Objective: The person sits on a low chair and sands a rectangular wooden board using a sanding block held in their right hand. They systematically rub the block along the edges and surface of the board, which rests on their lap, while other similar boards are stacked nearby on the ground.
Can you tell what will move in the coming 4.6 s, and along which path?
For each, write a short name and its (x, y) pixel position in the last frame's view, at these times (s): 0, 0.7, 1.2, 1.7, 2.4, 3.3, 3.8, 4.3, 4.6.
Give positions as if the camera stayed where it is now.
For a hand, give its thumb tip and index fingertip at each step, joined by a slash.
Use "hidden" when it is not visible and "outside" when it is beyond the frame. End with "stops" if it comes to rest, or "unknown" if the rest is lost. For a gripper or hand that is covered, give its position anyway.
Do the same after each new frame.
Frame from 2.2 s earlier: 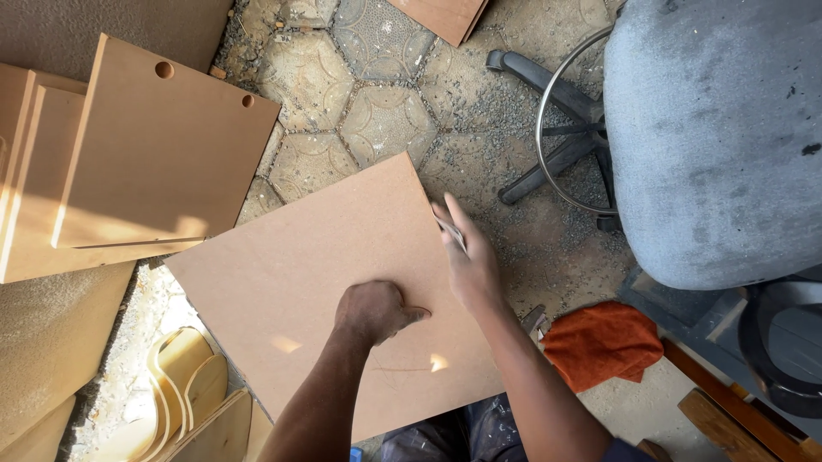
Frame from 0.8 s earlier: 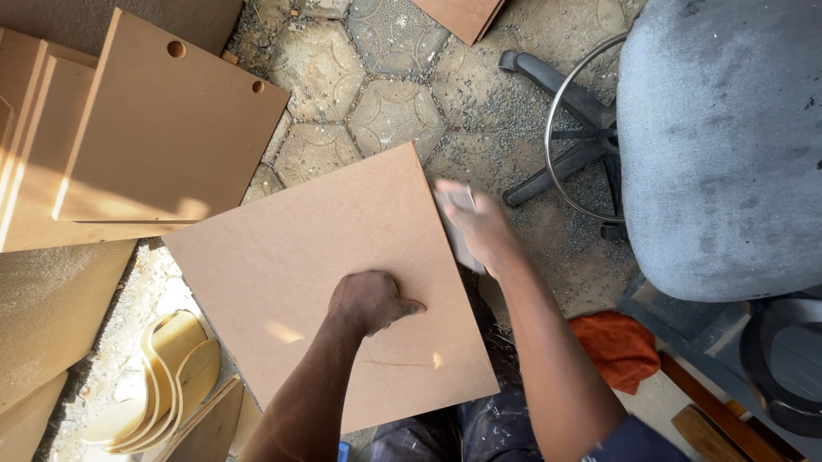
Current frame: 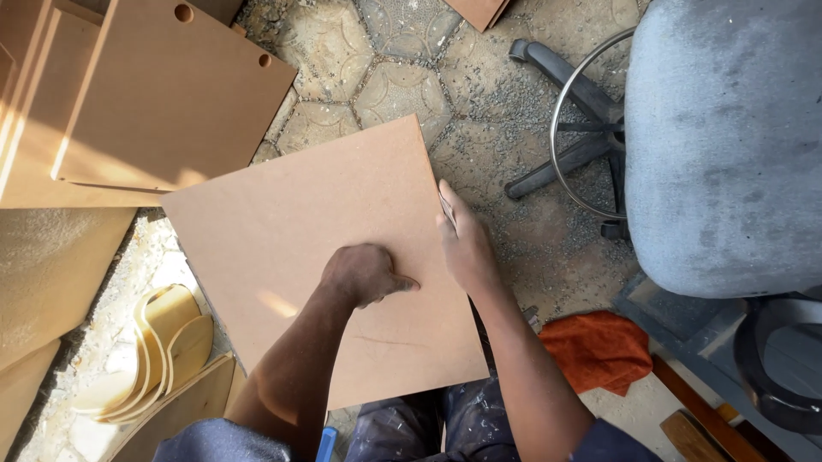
grey sanding block: (448, 213) (452, 227) (451, 223) (456, 268) (462, 249) (461, 238) (453, 228) (466, 241) (450, 209)
left hand: (411, 284)/(385, 299) (410, 237)/(376, 199) (407, 240)/(363, 193) (406, 241)/(359, 195) (405, 240)/(360, 195) stops
right hand: (444, 215)/(443, 180) (441, 231)/(445, 195) (441, 224)/(445, 190) (449, 268)/(452, 228) (441, 219)/(432, 213) (452, 192)/(441, 195) (443, 171)/(422, 167) (451, 230)/(440, 208) (439, 172)/(428, 163)

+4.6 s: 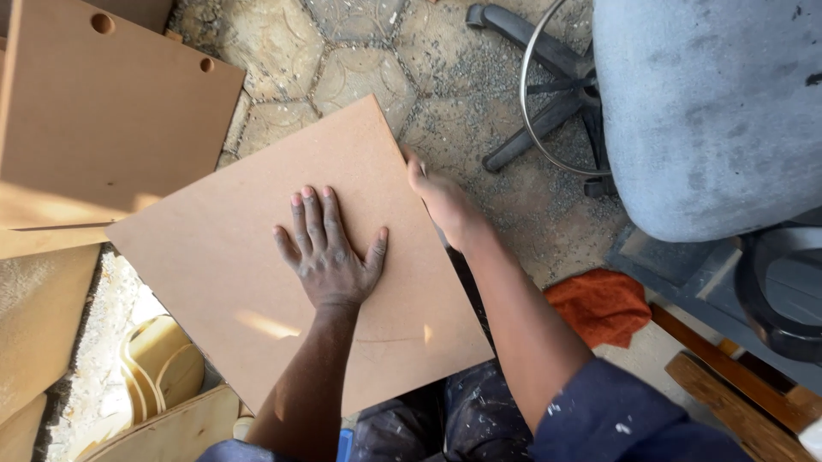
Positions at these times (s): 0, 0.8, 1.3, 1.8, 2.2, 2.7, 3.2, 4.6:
grey sanding block: (430, 193) (435, 188) (449, 238) (470, 285) (461, 285) (468, 298) (474, 300) (431, 253)
left hand: (384, 228)/(326, 189) (392, 231)/(335, 192) (387, 231)/(330, 190) (428, 264)/(386, 217) (430, 264)/(386, 217) (429, 264)/(385, 216) (418, 258)/(388, 217) (424, 265)/(390, 219)
right hand: (411, 155)/(399, 147) (417, 135)/(408, 159) (437, 221)/(423, 231) (455, 270)/(440, 250) (449, 271)/(444, 245) (468, 272)/(436, 251) (429, 291)/(457, 252) (419, 250)/(436, 212)

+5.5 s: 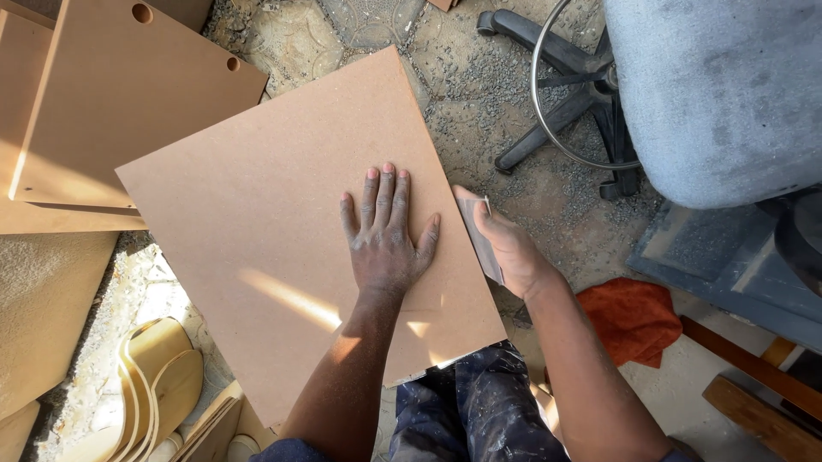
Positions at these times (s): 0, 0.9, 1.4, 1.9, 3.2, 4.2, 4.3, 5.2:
square tan MDF board: (317, 237) (308, 227) (319, 231) (313, 242) (260, 230) (299, 214) (295, 215) (298, 203)
grey sanding block: (482, 240) (493, 299) (468, 211) (441, 134) (432, 223) (507, 221) (538, 208) (460, 217)
left hand: (436, 217)/(406, 171) (455, 234)/(421, 200) (460, 234)/(423, 201) (461, 203)/(398, 153) (433, 228)/(393, 189) (454, 236)/(426, 195) (448, 223)/(422, 184) (430, 229)/(401, 174)
right hand: (479, 202)/(449, 186) (465, 292)/(488, 259) (459, 200)/(457, 173) (427, 121)/(427, 100) (451, 188)/(456, 190) (519, 194)/(519, 212) (562, 182)/(557, 198) (421, 223)/(483, 172)

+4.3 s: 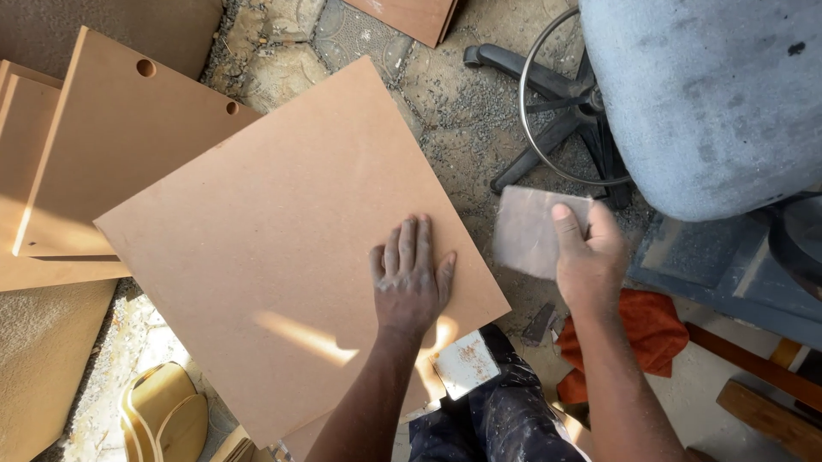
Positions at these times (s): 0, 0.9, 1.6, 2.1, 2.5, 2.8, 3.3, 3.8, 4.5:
square tan MDF board: (304, 254) (306, 243) (310, 241) (304, 238) stops
grey sanding block: (539, 234) (465, 246) (477, 257) (488, 262) (498, 261) (505, 282) (493, 258) (499, 255) (489, 262)
left hand: (453, 253)/(425, 216) (436, 259)/(404, 208) (444, 257)/(403, 207) (449, 253)/(400, 210) (457, 247)/(401, 210) stops
right hand: (561, 208)/(557, 223) (427, 254)/(483, 201) (443, 256)/(486, 228) (470, 249)/(478, 242) (494, 235)/(478, 233) (518, 250)/(496, 255) (478, 244)/(468, 246) (480, 211)/(447, 221) (468, 245)/(469, 233)

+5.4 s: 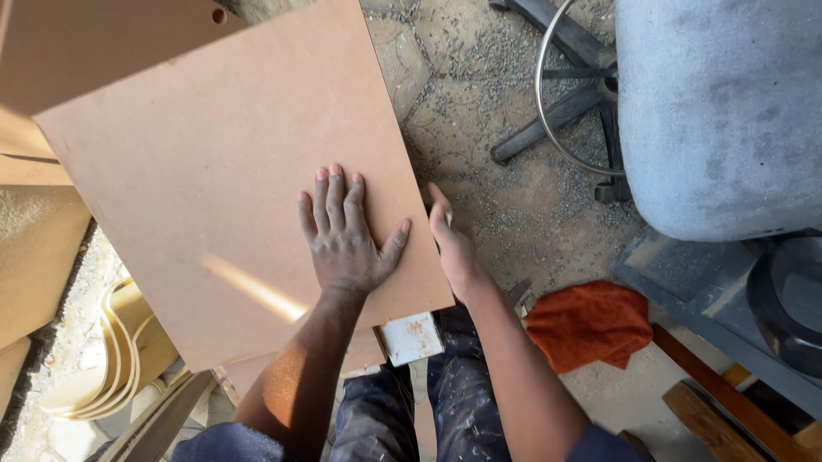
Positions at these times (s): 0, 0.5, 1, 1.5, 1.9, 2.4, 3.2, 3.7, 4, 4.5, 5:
square tan MDF board: (253, 186) (251, 187) (247, 190) (251, 196) (246, 197) (244, 191) (249, 196) (251, 182) (243, 174) (261, 181) (330, 215)
grey sanding block: (439, 228) (454, 274) (455, 273) (429, 237) (432, 226) (438, 251) (448, 270) (441, 241) (428, 197) (431, 227) (473, 313)
left hand: (411, 221)/(358, 175) (416, 221)/(361, 176) (413, 223)/(362, 177) (409, 224)/(363, 178) (405, 223)/(361, 177) (406, 222)/(360, 175) (405, 217)/(363, 175) (398, 189)/(359, 153) (392, 154)/(346, 120) (407, 173)/(363, 133) (473, 265)/(445, 214)
right hand: (439, 198)/(430, 180) (449, 196)/(421, 187) (460, 246)/(440, 238) (431, 173)/(446, 167) (412, 164)/(383, 181) (425, 188)/(406, 220) (440, 216)/(433, 238) (423, 180)/(389, 209) (412, 131)/(429, 143) (420, 179)/(454, 173) (482, 277)/(506, 277)

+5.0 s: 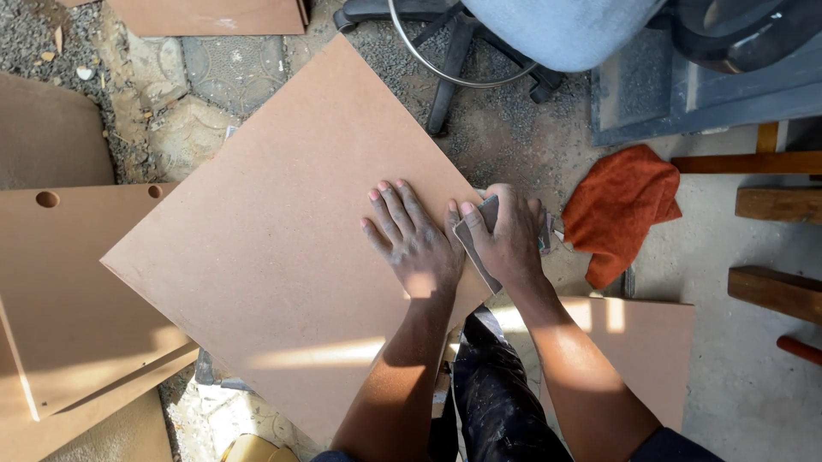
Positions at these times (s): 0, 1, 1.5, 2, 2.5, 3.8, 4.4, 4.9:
square tan MDF board: (312, 250) (405, 235) (418, 233) (414, 232) (404, 234) (413, 221) (408, 221) (403, 219)
grey sanding block: (483, 241) (560, 279) (579, 249) (533, 225) (600, 235) (583, 247) (576, 228) (581, 244)
left hand: (452, 204)/(400, 183) (524, 238)/(478, 192) (527, 235)/(483, 190) (524, 231)/(481, 188) (528, 222)/(481, 200) (533, 252)/(514, 270) stops
right hand: (465, 207)/(487, 194) (566, 225)/(541, 242) (563, 190)/(527, 236) (528, 188)/(536, 199) (619, 216)/(615, 200) (585, 245)/(566, 238) (572, 218)/(568, 237) (567, 203)/(529, 234)

